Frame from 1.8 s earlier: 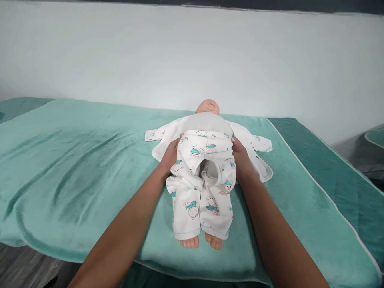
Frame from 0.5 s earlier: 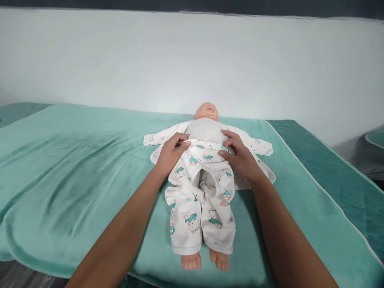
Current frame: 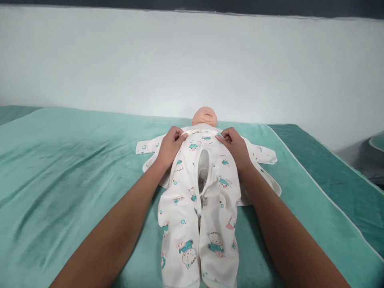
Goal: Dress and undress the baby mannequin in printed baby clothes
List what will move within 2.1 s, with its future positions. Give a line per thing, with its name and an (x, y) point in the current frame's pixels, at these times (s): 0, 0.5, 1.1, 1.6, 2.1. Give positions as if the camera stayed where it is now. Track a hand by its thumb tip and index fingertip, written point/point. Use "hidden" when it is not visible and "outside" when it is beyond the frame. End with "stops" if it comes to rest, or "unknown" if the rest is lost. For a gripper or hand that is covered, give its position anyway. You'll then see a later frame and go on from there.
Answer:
white printed baby pants: (200, 200) (201, 193) (201, 191) (201, 190) (204, 193)
left hand: (186, 133)/(183, 136) (189, 126)/(187, 130) (192, 132)/(199, 131) (184, 148)/(189, 132) (180, 151)/(183, 146)
right hand: (217, 136)/(223, 139) (220, 132)/(225, 139) (216, 135)/(209, 133) (224, 155)/(222, 143) (223, 158)/(218, 154)

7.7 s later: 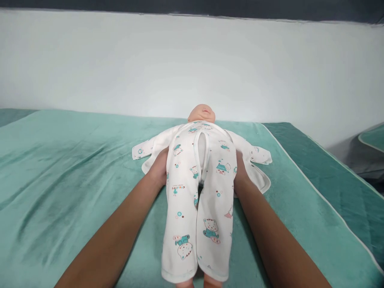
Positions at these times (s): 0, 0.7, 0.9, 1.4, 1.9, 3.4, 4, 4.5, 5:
baby mannequin: (202, 152) (202, 152) (202, 152) (202, 152) (200, 161) (200, 181) stops
white printed baby pants: (200, 194) (200, 190) (201, 190) (202, 189) (198, 186) (197, 198) (198, 208) (197, 213) (199, 206)
left hand: (183, 149)/(185, 148) (182, 150)/(185, 142) (176, 149)/(181, 143) (177, 148)/(182, 143) (184, 180)/(187, 171) (154, 242)/(160, 224) outside/(167, 285) outside outside/(213, 274)
right hand: (220, 150)/(221, 154) (215, 130)/(216, 134) (215, 130)/(217, 133) (215, 128)/(218, 131) (222, 173)/(220, 157) (238, 233)/(234, 223) (190, 281)/(184, 286) outside (230, 265)/(224, 265)

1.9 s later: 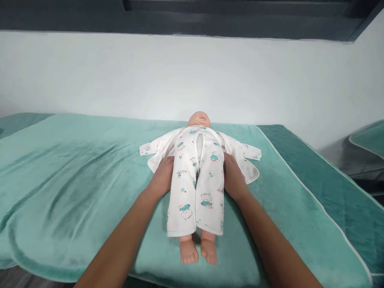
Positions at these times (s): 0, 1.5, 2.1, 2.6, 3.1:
baby mannequin: (199, 156) (198, 170) stops
white printed baby pants: (197, 178) (195, 185) (196, 190) (195, 195) (197, 189)
left hand: (185, 172)/(187, 165) (160, 219)/(165, 206) (167, 249)/(171, 244) (159, 268)/(163, 267) (194, 260)/(207, 238)
right hand: (217, 167)/(215, 153) (229, 213)/(225, 204) (189, 244)/(185, 247) (198, 274)/(189, 282) (222, 236)/(216, 236)

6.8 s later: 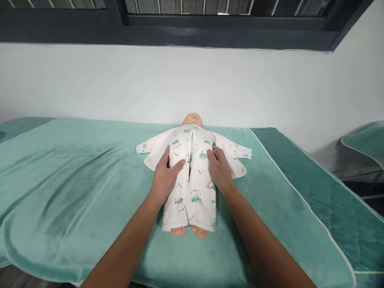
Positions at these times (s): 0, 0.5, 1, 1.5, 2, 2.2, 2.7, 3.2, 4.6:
left hand: (183, 161)/(179, 148) (173, 180)/(178, 171) (168, 177)/(170, 180) (156, 172)/(161, 173) (152, 160)/(149, 164) (153, 159)/(151, 164) (193, 165)/(198, 167) (188, 169)/(193, 169) (192, 121)/(193, 122)
right hand: (209, 151)/(208, 147) (217, 181)/(210, 178) (216, 183)/(213, 187) (234, 166)/(228, 165) (234, 146)/(237, 153) (198, 153)/(202, 157) (200, 156)/(205, 164) (191, 127)/(189, 123) (194, 122)/(195, 124)

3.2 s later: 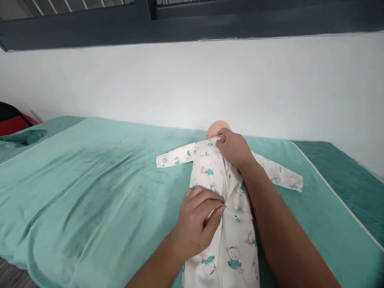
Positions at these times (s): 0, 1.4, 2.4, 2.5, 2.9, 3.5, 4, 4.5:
left hand: (221, 207)/(228, 209) (223, 135)/(224, 137) (220, 141)/(221, 143) (219, 142)/(221, 142) (226, 140)/(222, 141) (220, 144)/(218, 139) (217, 145)/(222, 140) (213, 143)/(222, 142)
right hand: (221, 142)/(217, 135) (226, 137)/(226, 139) (222, 144)/(222, 143) (221, 144)/(222, 143) (223, 147)/(222, 145) (218, 148)/(220, 143) (220, 148)/(221, 141) (227, 149)/(221, 147)

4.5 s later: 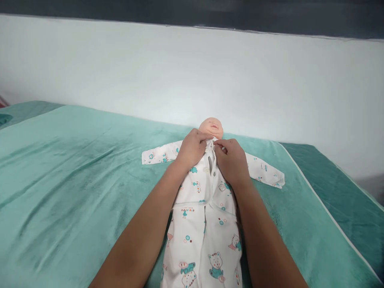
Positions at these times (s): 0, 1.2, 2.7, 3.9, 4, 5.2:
left hand: (204, 140)/(214, 139) (202, 143)/(213, 145) (217, 152)/(213, 153) (209, 162)/(207, 152) (209, 162)/(207, 152) (199, 152)/(214, 142)
right hand: (218, 146)/(212, 144) (209, 160)/(215, 157) (211, 158)/(213, 155) (208, 164)/(210, 150) (207, 165)/(209, 150) (216, 157)/(219, 152)

